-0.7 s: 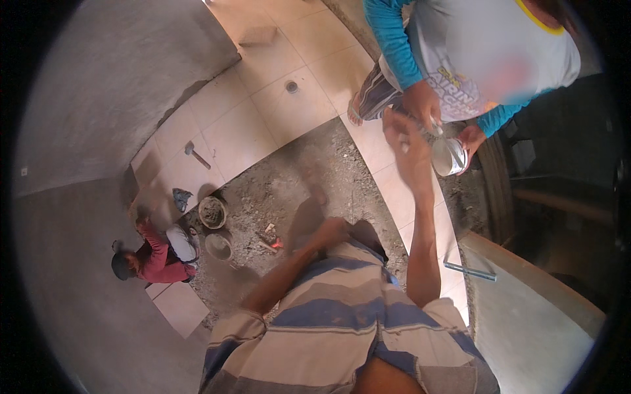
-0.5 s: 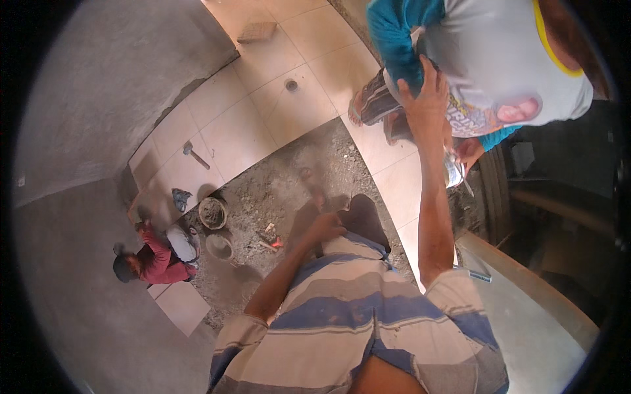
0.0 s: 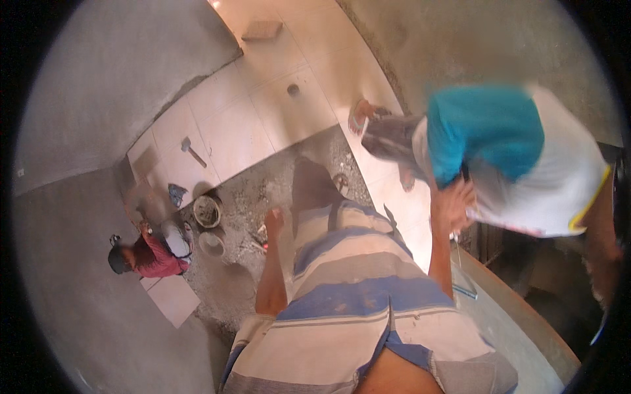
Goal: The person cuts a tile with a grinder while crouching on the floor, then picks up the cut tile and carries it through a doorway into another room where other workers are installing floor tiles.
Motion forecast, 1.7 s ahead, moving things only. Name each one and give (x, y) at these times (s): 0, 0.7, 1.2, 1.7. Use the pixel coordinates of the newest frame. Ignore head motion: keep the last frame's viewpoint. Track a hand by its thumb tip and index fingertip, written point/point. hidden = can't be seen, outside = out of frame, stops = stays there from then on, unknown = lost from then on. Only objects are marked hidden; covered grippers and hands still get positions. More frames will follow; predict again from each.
left hand: (287, 213)/(286, 214) (258, 151)/(256, 148) (310, 142)/(309, 152) (324, 58)/(326, 70)
right hand: (433, 180)/(465, 179) (453, 234)/(464, 244) (408, 123)/(410, 127) outside

